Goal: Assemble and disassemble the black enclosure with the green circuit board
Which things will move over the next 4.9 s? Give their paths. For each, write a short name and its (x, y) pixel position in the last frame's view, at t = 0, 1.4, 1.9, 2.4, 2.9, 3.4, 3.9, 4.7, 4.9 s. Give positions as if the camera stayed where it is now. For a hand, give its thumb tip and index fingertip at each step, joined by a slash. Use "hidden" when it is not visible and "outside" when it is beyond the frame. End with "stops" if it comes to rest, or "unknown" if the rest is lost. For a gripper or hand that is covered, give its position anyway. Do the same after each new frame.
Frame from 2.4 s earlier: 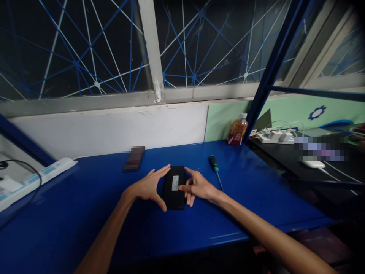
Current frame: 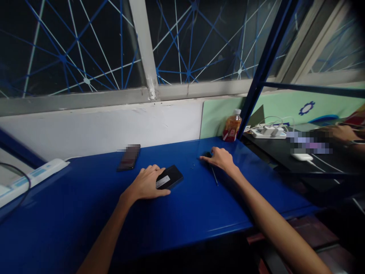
black enclosure with white label: (165, 180) (169, 184) (169, 184) (169, 184) (169, 182) (169, 174) stops
green and black screwdriver: (211, 164) (198, 153) (196, 154) (195, 155) (198, 154) (205, 147) (201, 148) (201, 150) (202, 152)
left hand: (170, 191)/(169, 172) (184, 176)/(182, 171) (180, 173)/(180, 176) (179, 174)/(181, 177) (187, 192)/(184, 171) (182, 183)/(177, 156) (181, 181)/(177, 156) (181, 182)/(175, 161) (181, 183)/(176, 160)
right hand: (203, 156)/(212, 153) (206, 141)/(208, 141) (204, 142)/(207, 143) (201, 144)/(204, 143) (205, 144)/(205, 138) (214, 138)/(215, 134) (210, 140)/(212, 137) (207, 143)/(211, 138) (205, 145)/(210, 138)

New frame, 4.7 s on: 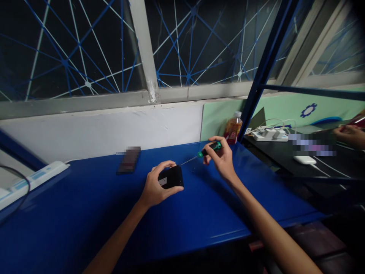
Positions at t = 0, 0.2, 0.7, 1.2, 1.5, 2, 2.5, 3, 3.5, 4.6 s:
right hand: (207, 147)/(211, 141) (205, 149)/(210, 141) (205, 149)/(209, 140) (203, 149)/(210, 142) (205, 150)/(209, 140) (203, 150)/(210, 146) (203, 150)/(209, 143) (203, 149)/(210, 143) (201, 152)/(210, 144) (199, 153)/(207, 143)

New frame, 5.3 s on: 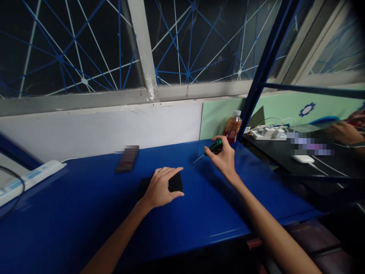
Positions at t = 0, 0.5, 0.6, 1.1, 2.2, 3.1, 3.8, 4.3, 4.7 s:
black enclosure with white label: (167, 185) (166, 185) (165, 184) (165, 185) (166, 185) (165, 172) stops
green and black screwdriver: (209, 151) (207, 153) (208, 152) (197, 158) (204, 155) (198, 158) stops
left hand: (184, 193)/(184, 169) (184, 193)/(185, 170) (185, 189)/(184, 170) (179, 178)/(181, 172) (186, 193)/(185, 168) (178, 178)/(172, 167) (177, 178)/(168, 174) stops
right hand: (206, 147)/(212, 141) (204, 151)/(208, 145) (204, 150)/(209, 145) (197, 151)/(205, 147) (203, 148)/(211, 142) (202, 151)/(208, 145) (202, 152)/(205, 141) (201, 151)/(205, 137) (205, 149)/(205, 140)

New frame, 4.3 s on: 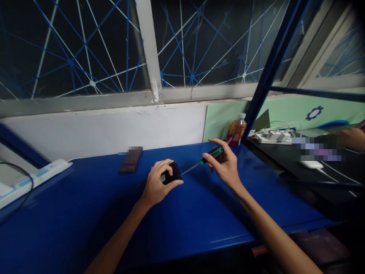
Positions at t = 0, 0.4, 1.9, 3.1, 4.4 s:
right hand: (206, 154)/(210, 140) (210, 152)/(210, 143) (207, 154)/(209, 145) (209, 154)/(209, 151) (205, 162)/(207, 146)

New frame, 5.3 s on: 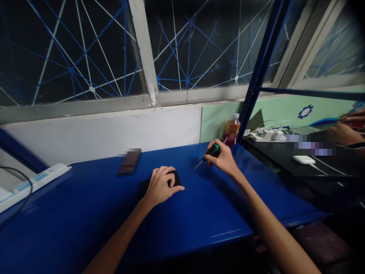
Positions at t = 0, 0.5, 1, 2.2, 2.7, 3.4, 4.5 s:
black enclosure with white label: (163, 186) (166, 185) (169, 188) (168, 187) (169, 188) (170, 186) (168, 179)
green and black screwdriver: (207, 157) (206, 157) (206, 158) (198, 161) (198, 162) (203, 159) (203, 156)
left hand: (183, 188)/(170, 188) (173, 192)/(180, 177) (174, 178)/(165, 173) (182, 179)/(182, 182) (181, 178)/(183, 181) (182, 208)/(186, 174) (181, 188)/(178, 162)

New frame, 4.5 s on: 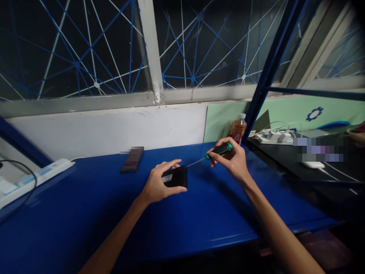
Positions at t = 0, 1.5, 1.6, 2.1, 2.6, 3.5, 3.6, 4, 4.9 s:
right hand: (210, 154)/(219, 146) (214, 148)/(215, 143) (212, 148)/(216, 143) (215, 147)/(214, 141) (210, 150)/(214, 141) (210, 152)/(212, 144) (210, 155)/(211, 145) (210, 153)/(212, 144) (207, 156)/(213, 148)

